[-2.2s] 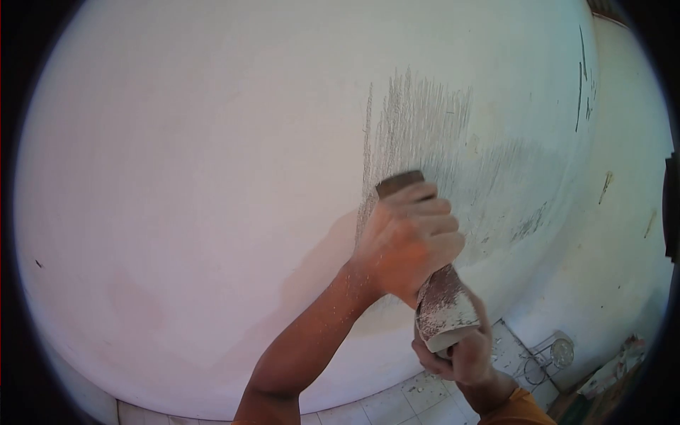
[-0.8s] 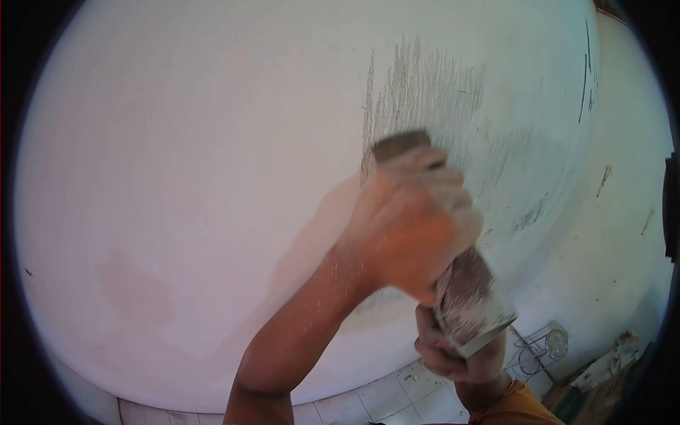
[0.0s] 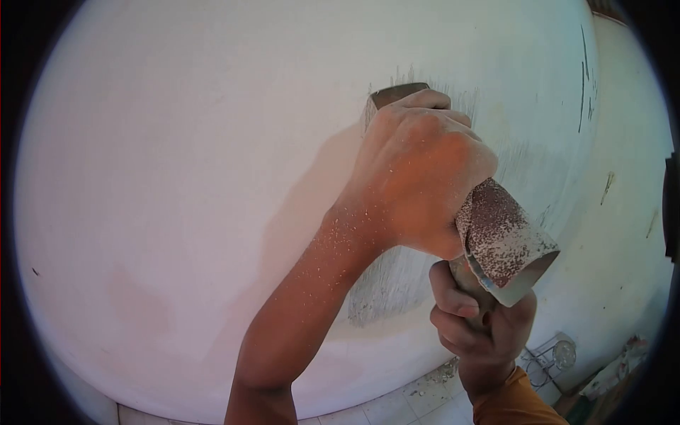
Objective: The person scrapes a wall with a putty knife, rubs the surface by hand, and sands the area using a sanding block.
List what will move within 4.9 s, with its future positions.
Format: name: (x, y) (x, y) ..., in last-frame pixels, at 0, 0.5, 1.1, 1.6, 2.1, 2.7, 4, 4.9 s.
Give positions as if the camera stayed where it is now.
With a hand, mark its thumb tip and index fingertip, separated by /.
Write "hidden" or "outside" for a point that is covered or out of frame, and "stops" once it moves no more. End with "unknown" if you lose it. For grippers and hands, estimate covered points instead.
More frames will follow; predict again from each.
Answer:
putty knife with green handle: (441, 202) (439, 226) (435, 216) (429, 220) (465, 171) outside outside (375, 360)
folded reddish-brown sandpaper: (501, 236) (486, 268) (479, 263) (470, 266) (505, 178) hidden outside (394, 388)
left hand: (466, 238)/(449, 185) (449, 239)/(451, 214) (470, 253)/(449, 194) (436, 245)/(440, 216) (480, 185)/(468, 142) outside/(373, 420) outside (385, 366)/(378, 362)
right hand: (476, 269)/(426, 278) (480, 275)/(451, 299) (462, 288)/(429, 267) (459, 287)/(425, 287) (488, 216)/(468, 219) outside outside (380, 384)/(372, 385)

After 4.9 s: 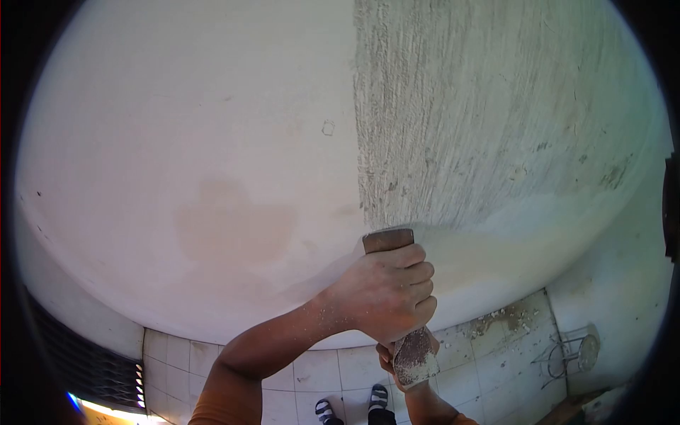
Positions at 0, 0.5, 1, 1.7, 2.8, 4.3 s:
putty knife with green handle: (398, 301) (409, 291) (404, 299) (400, 299) (404, 279) (432, 233)
folded reddish-brown sandpaper: (414, 356) (427, 351) (418, 361) (417, 361) (436, 352) (502, 321)
left hand: (410, 315)/(400, 306) (419, 312)/(413, 301) (419, 315)/(406, 304) (414, 324)/(401, 308) (427, 309)/(411, 290) (473, 244)/(447, 223)
right hand: (397, 341)/(387, 337) (408, 332)/(403, 334) (412, 339)/(408, 341) (402, 352)/(394, 343) (397, 337)/(402, 331) (454, 305)/(429, 309)

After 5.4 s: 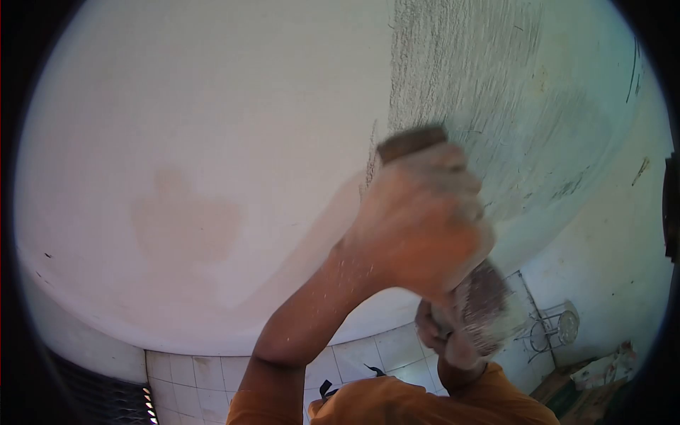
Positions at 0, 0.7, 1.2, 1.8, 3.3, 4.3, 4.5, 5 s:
putty knife with green handle: (433, 239) (425, 250) (435, 232) (455, 234) (479, 189) (439, 237) (439, 223) (457, 169)
folded reddish-brown sandpaper: (486, 305) (472, 309) (489, 279) (514, 274) (567, 211) (493, 261) (507, 242) (535, 174)
left hand: (457, 271)/(448, 248) (430, 288)/(438, 253) (445, 255)/(453, 220) (462, 245)/(470, 218) (523, 181)/(493, 163) (448, 239)/(459, 211) (460, 229)/(464, 199) (489, 191)/(486, 138)
right hand: (440, 298)/(423, 296) (423, 322)/(423, 326) (446, 286)/(436, 280) (485, 275)/(451, 289) (518, 252)/(487, 247) (458, 288)/(436, 291) (462, 282)/(438, 283) (496, 237)/(458, 235)

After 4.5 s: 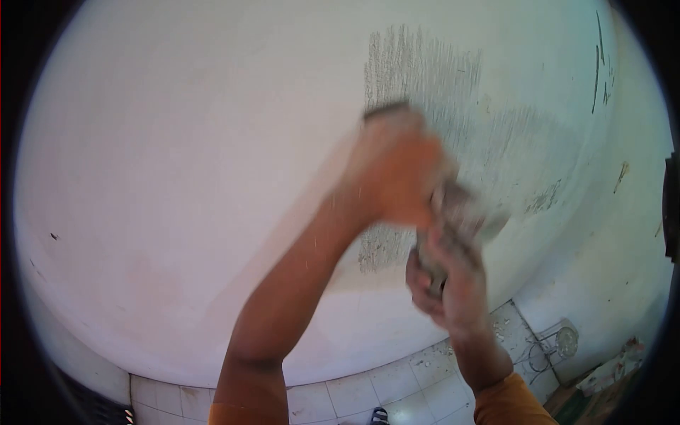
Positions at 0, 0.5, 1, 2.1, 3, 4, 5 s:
putty knife with green handle: (414, 197) (417, 151) (418, 177) outside outside outside (372, 334)
folded reddish-brown sandpaper: (466, 210) (469, 154) (454, 189) outside outside hidden (396, 366)
left hand: (430, 205)/(431, 185) (442, 169)/(435, 137) (437, 174)/(443, 150) outside outside outside (385, 360)/(378, 352)
right hand: (433, 226)/(418, 235) (440, 177)/(422, 186) (446, 191)/(416, 194) outside outside outside (373, 353)/(385, 341)

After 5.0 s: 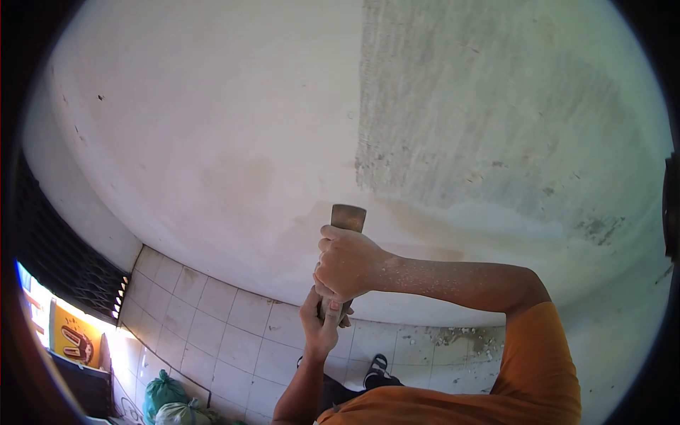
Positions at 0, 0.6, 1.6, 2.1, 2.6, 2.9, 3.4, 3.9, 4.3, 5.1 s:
putty knife with green handle: (339, 263) (356, 240) (359, 240) (356, 227) (346, 227) (352, 228) (355, 223) (353, 213) stops
folded reddish-brown sandpaper: (345, 313) (345, 285) hidden hidden hidden hidden hidden hidden hidden hidden
left hand: (335, 298)/(338, 289) (341, 275)/(345, 261) (344, 272)/(350, 265) (333, 267)/(342, 260) (321, 268)/(329, 256) (333, 271)/(337, 264) (333, 264)/(339, 255) (327, 260)/(331, 248) (327, 255)/(329, 245) (324, 253)/(329, 244)
right hand: (328, 284)/(348, 278) (341, 249)/(357, 239) (341, 245)/(358, 241) (335, 239)/(351, 236) (328, 236)/(345, 235) (332, 233)/(349, 231) (335, 232)/(352, 228) (331, 228)/(349, 225) (328, 223)/(346, 220) (332, 221)/(351, 217)

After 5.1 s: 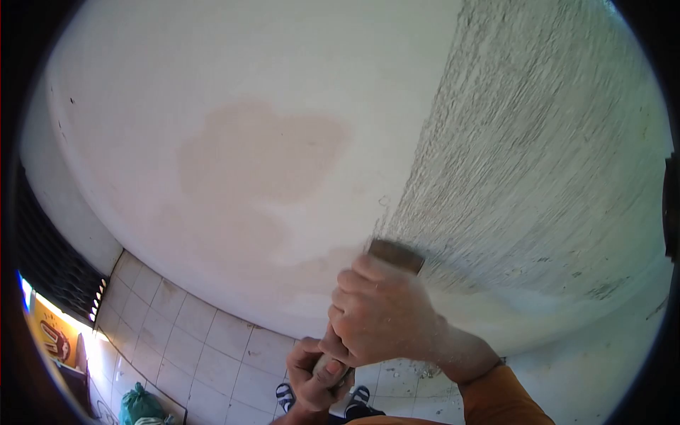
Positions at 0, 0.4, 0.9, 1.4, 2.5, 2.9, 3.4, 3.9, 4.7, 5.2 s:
putty knife with green handle: (364, 316) (373, 289) (369, 306) (384, 305) (367, 302) (374, 296) (379, 297) (415, 195) (420, 295) (414, 271)
folded reddish-brown sandpaper: hidden hidden (351, 389) (370, 383) (350, 375) (352, 376) (358, 380) (383, 350) outside (395, 380)
left hand: (329, 363)/(332, 347) (329, 365)/(333, 349) (327, 367)/(330, 344) (345, 359)/(345, 338) (323, 351)/(326, 332) (326, 352)/(329, 328) (325, 355)/(326, 332) (317, 333)/(322, 272) outside/(317, 356) (356, 361)/(360, 315)
right hand: (339, 326)/(363, 321) (339, 316)/(366, 311) (338, 316)/(368, 310) (352, 322)/(381, 305) (328, 312)/(358, 297) (340, 294)/(366, 283) (337, 289)/(369, 275) (355, 182)/(412, 184) (385, 232)/(438, 235) (378, 263)/(415, 236)

